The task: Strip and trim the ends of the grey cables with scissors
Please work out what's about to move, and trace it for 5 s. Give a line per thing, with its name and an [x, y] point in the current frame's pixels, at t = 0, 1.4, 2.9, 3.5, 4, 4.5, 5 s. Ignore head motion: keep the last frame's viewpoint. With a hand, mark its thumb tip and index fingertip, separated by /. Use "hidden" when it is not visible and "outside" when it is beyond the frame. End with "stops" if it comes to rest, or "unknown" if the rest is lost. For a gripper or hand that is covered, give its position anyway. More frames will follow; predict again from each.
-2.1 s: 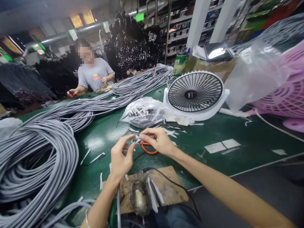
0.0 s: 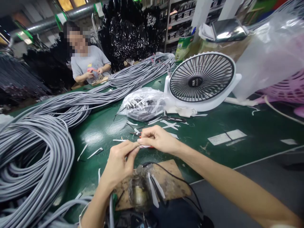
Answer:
orange-handled scissors: [149, 146] [149, 146] [149, 146] [144, 137] [142, 127] [141, 142] [142, 145]
grey cable: [136, 147] [131, 139] [139, 142] [131, 138] [115, 149] [125, 147] [124, 149]
left hand: [137, 148]/[142, 149] [135, 142]/[139, 138] [136, 146]/[144, 142] [126, 141]/[134, 136] [112, 144]/[121, 151] [120, 149]/[133, 152] [121, 150]/[133, 157]
right hand: [135, 140]/[146, 146] [141, 129]/[143, 131] [137, 132]/[145, 141] [150, 139]/[145, 136] [138, 131]/[139, 129] [132, 149]/[140, 143] [132, 154]/[140, 147]

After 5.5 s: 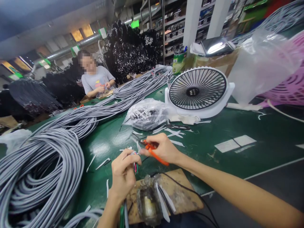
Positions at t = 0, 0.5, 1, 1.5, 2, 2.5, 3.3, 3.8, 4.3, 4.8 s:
orange-handled scissors: [150, 148] [153, 140] [152, 141] [153, 139] [153, 140] [151, 143] [147, 157] [150, 147] [146, 175] [148, 166]
grey cable: [133, 159] [136, 156] [136, 151] [137, 153] [136, 156] [134, 156] [125, 162] [124, 160] outside hidden
left hand: [131, 159]/[141, 165] [143, 151]/[139, 141] [134, 149]/[134, 151] [140, 149]/[138, 148] [143, 151]/[137, 150] [135, 157]/[134, 156] [128, 159]/[131, 163] [124, 150]/[120, 145] outside unknown
right hand: [139, 153]/[154, 150] [139, 150]/[148, 143] [137, 150]/[147, 145] [141, 147]/[150, 140] [140, 151]/[147, 144] [139, 150]/[148, 146] [141, 158]/[150, 160] [138, 147]/[156, 153] [143, 172]/[148, 176] [144, 164]/[148, 166]

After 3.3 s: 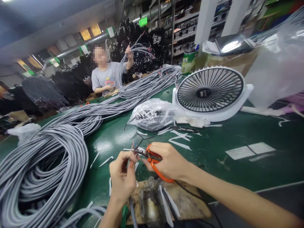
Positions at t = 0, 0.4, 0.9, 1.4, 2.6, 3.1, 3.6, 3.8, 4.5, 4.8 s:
orange-handled scissors: [152, 158] [155, 148] [150, 175] [152, 167] [165, 144] stops
grey cable: [130, 161] [128, 160] outside hidden hidden hidden hidden hidden hidden hidden
grey cable: hidden hidden hidden hidden hidden hidden hidden [116, 203] [140, 161] [143, 164]
thin black pick tool: [150, 160] [150, 160] [150, 160] [150, 160] [150, 160] [147, 166] [146, 170] [146, 172] [153, 154] [154, 150]
left hand: [133, 159]/[135, 163] [129, 149]/[125, 144] outside unknown
right hand: [146, 158]/[155, 161] [143, 147]/[162, 155] [147, 172]/[152, 177] [148, 165]/[152, 167] [157, 155]/[147, 153] [140, 167]/[142, 172] [142, 170]/[143, 176] [143, 171]/[146, 178] [140, 157]/[141, 160] [141, 154]/[144, 156]

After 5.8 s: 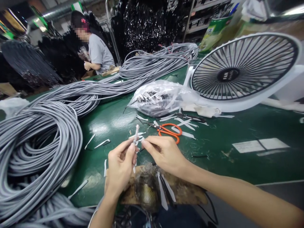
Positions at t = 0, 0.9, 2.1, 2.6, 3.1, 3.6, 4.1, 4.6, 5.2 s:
thin black pick tool: [151, 144] [151, 145] [152, 145] [152, 151] [150, 145] [152, 151] [152, 143] [153, 148] [151, 141]
left hand: [135, 143]/[138, 137] [133, 143]/[135, 143] [133, 145]/[138, 149] [134, 145]/[137, 144] [130, 143]/[133, 143] [135, 144]/[136, 143] [134, 142]/[136, 145] [136, 143]/[137, 146] [139, 145]/[135, 144]
right hand: [142, 142]/[148, 154] [142, 146]/[143, 155] [144, 142]/[155, 157] [141, 152]/[144, 162] [140, 141]/[149, 155] [140, 154]/[144, 166] [142, 139]/[150, 152] [141, 148]/[149, 161] [138, 143]/[134, 142]

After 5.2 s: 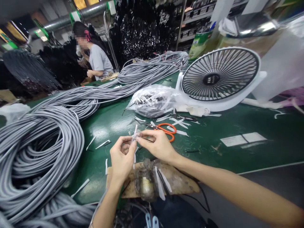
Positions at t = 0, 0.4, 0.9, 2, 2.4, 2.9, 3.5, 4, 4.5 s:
grey cable: [133, 140] [130, 142] [132, 150] [134, 142] [137, 145] [135, 143] [136, 152] [140, 148] [129, 139]
left hand: [137, 141]/[134, 141] [130, 138]/[134, 140] [134, 135]/[133, 143] [135, 142]/[141, 144] [138, 147]/[144, 147] [134, 146]/[139, 146] [137, 153]/[143, 154] [140, 149]/[145, 147] [129, 139]/[131, 136]
right hand: [136, 140]/[133, 140] [136, 143]/[133, 146] [136, 142]/[135, 144] [142, 132]/[142, 135] [140, 140]/[149, 147] [138, 136]/[144, 145] [141, 146]/[145, 153] [150, 134]/[150, 142] [138, 151]/[148, 157]

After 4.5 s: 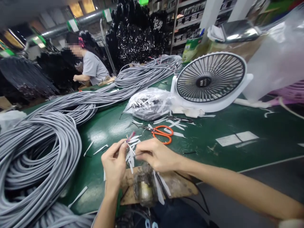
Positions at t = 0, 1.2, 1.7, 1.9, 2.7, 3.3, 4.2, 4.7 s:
orange-handled scissors: [159, 132] [138, 145] [144, 146] [143, 135] [143, 141] [143, 141] [147, 136] [150, 140]
grey cable: [126, 144] [121, 148] [124, 147] [131, 148] [129, 144] [127, 146] [130, 150] [118, 149]
left hand: [126, 143]/[128, 141] [124, 144]/[128, 154] [127, 145]/[130, 146] [135, 149]/[133, 147] [132, 142]/[133, 140] [129, 143]/[131, 144] [134, 148]/[131, 147] [119, 148]/[111, 141]
right hand: [135, 155]/[146, 162] [141, 143]/[138, 141] [138, 143]/[147, 147] [131, 141]/[140, 137] [132, 144]/[138, 143] [131, 145]/[141, 144] [134, 141]/[143, 139] [140, 146]/[146, 144]

